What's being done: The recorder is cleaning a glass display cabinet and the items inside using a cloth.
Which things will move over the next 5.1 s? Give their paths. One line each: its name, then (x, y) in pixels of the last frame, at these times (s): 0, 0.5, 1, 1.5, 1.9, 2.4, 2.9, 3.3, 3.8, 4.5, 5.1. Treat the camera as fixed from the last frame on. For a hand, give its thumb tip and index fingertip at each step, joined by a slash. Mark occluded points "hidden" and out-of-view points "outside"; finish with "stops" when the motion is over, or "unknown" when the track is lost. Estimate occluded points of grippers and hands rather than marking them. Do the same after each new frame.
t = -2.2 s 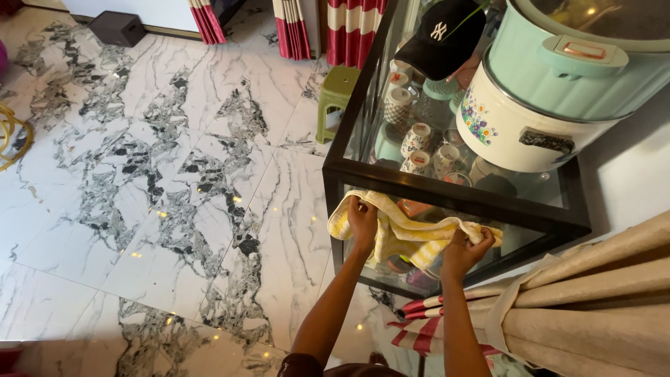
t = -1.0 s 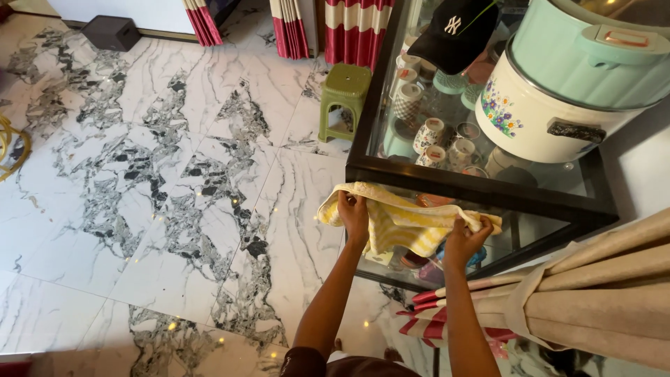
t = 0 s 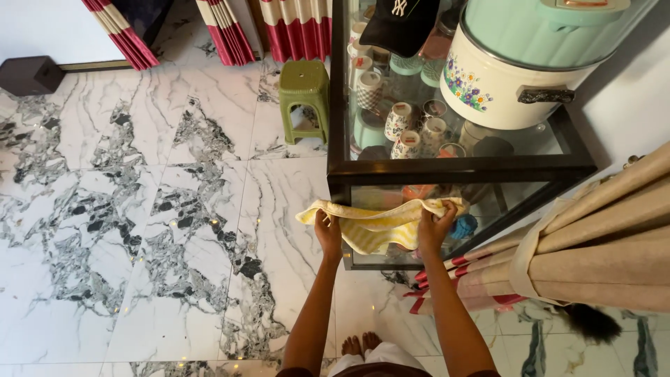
yellow and white striped cloth: (379, 225) (396, 213) (456, 240) (515, 267) (512, 252) (451, 219) (385, 219) (371, 225) (369, 228) (325, 193) (318, 198)
left hand: (335, 211)/(332, 208) (357, 193)/(353, 190) (412, 220)/(403, 224) (468, 243)/(460, 242) (450, 229)/(445, 227) (392, 201)/(389, 204) (329, 201)/(327, 200) (316, 199)/(315, 196) (320, 205)/(324, 197) (302, 160)/(306, 154) (311, 172)/(315, 162)
right hand: (425, 204)/(441, 200) (456, 195)/(471, 193) (508, 221)/(522, 217) (566, 244)/(586, 241) (573, 233)/(591, 228) (509, 199)/(523, 195) (445, 201)/(461, 199) (425, 204)/(443, 200) (411, 209)/(428, 206) (366, 175)/(383, 173) (342, 190)/(367, 185)

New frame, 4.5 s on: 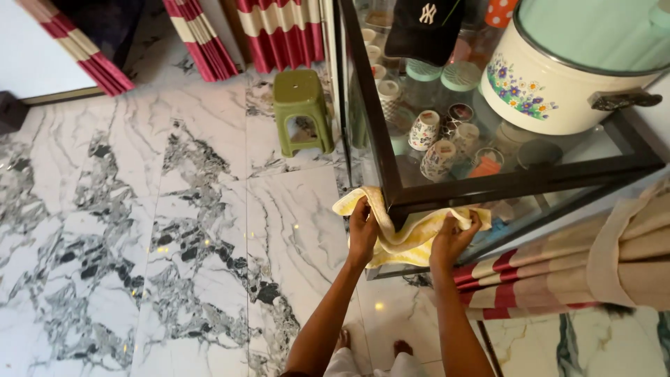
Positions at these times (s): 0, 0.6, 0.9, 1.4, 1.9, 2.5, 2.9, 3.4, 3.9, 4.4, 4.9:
yellow and white striped cloth: (406, 240) (384, 239) (390, 227) (378, 220) (372, 227) (369, 210) (371, 185) (372, 175) (367, 164) (362, 128) (360, 118)
left hand: (376, 204)/(379, 196) (373, 210)/(374, 197) (375, 198)/(369, 178) (375, 186)/(375, 157) (376, 196)/(374, 180) (375, 159)/(372, 142) (376, 138)/(374, 127) (382, 141)/(379, 126) (377, 128)/(371, 113) (366, 84)/(368, 88) (369, 79)/(365, 87)
right hand: (453, 213)/(470, 208) (411, 227)/(437, 217) (426, 217)/(447, 209) (422, 224)/(437, 218) (390, 232)/(407, 227) (406, 225)/(422, 224) (395, 213)/(410, 225) (387, 187)/(399, 193) (384, 173)/(399, 176) (386, 149)/(396, 161) (381, 142)/(390, 150)

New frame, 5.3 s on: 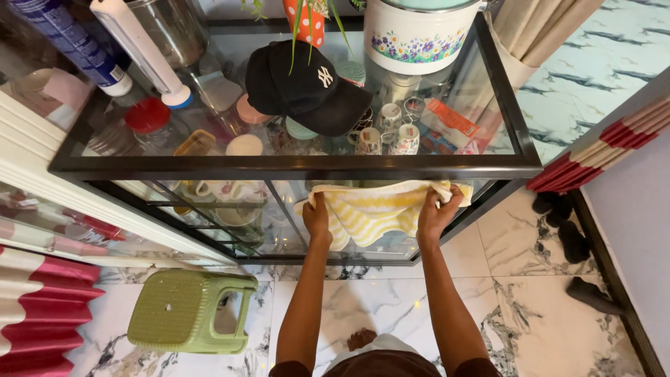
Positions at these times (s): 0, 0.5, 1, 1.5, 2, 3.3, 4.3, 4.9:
yellow and white striped cloth: (377, 210) (374, 226) (371, 227) (332, 203) (308, 208) (275, 194) (220, 189) (194, 190)
left hand: (318, 190)/(322, 202) (315, 211)/(320, 214) (318, 212)/(326, 210) (274, 191)/(280, 192) (254, 194)/(258, 195) (216, 181)/(215, 182) (162, 178)/(159, 177) (136, 176)/(136, 174)
right hand: (435, 189)/(447, 184) (414, 210)/(426, 206) (400, 212)/(426, 205) (375, 180)/(399, 174) (352, 191)/(368, 190) (322, 175)/(339, 171) (264, 181)/(280, 178) (238, 181)/(251, 175)

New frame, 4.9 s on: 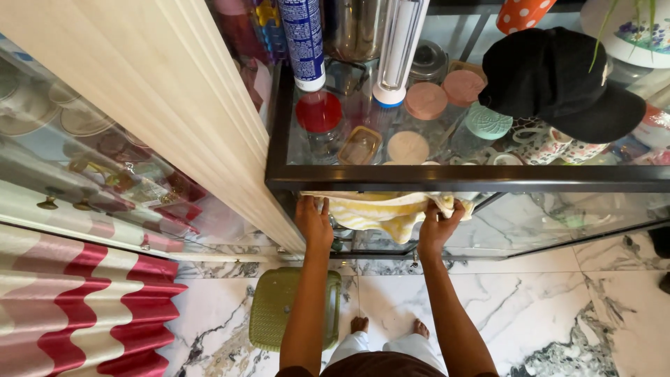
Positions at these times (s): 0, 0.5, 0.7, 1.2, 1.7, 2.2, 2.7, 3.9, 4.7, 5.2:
yellow and white striped cloth: (381, 212) (380, 218) (390, 216) (419, 212) (429, 207) (370, 188) (341, 176) (510, 208) (577, 201) (667, 213)
left hand: (309, 194)/(308, 192) (319, 203)/(320, 197) (321, 203)/(325, 198) (334, 203)/(332, 200) (323, 202)/(317, 199) (288, 176)/(277, 170) (282, 161)/(280, 153) (471, 188)/(463, 171) (531, 190)/(534, 177) (604, 201)/(612, 182)
right hand: (435, 203)/(450, 197) (428, 209)/(441, 206) (446, 208)/(459, 206) (486, 199)/(500, 195) (509, 187)/(534, 180) (449, 183)/(461, 163) (395, 165)/(408, 150) (581, 179)/(599, 184) (626, 180)/(637, 171) outside

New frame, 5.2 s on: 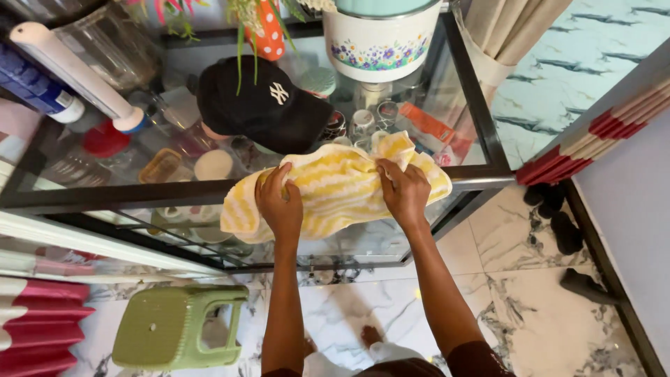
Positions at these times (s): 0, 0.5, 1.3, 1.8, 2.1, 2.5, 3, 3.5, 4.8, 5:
yellow and white striped cloth: (337, 190) (414, 182) (475, 178) (592, 153) outside outside outside outside outside outside
left hand: (289, 183)/(289, 165) (361, 180)/(359, 163) (447, 177)/(441, 161) (586, 145)/(591, 128) (649, 104)/(647, 90) outside outside outside outside (668, 59)/(655, 49)
right hand: (380, 169)/(380, 161) (454, 155)/(454, 148) (490, 139)/(485, 133) (616, 145)/(609, 139) outside outside outside outside outside outside

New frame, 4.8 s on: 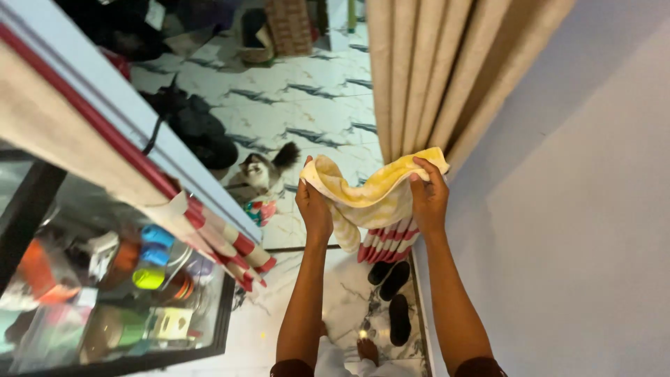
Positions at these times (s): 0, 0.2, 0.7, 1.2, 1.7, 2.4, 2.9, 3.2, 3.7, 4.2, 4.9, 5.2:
yellow and white striped cloth: (368, 197) (338, 232) (224, 351) outside outside outside outside (41, 346) (98, 282) (88, 298) (77, 317) (110, 294)
left hand: (309, 177)/(310, 158) (266, 227)/(274, 210) outside outside outside outside outside outside (67, 305)/(44, 302) (54, 325)/(29, 324) (62, 374)/outside (101, 330)/(70, 328)
right hand: (413, 175)/(416, 160) (380, 200)/(379, 185) (271, 287)/(266, 269) (132, 376)/(124, 356) (46, 376)/(48, 336) (48, 334)/(47, 308) (42, 328)/(14, 314) (70, 285)/(38, 274) (120, 207)/(103, 194) (113, 221)/(96, 209) (97, 249)/(109, 218) (129, 221)/(133, 190)

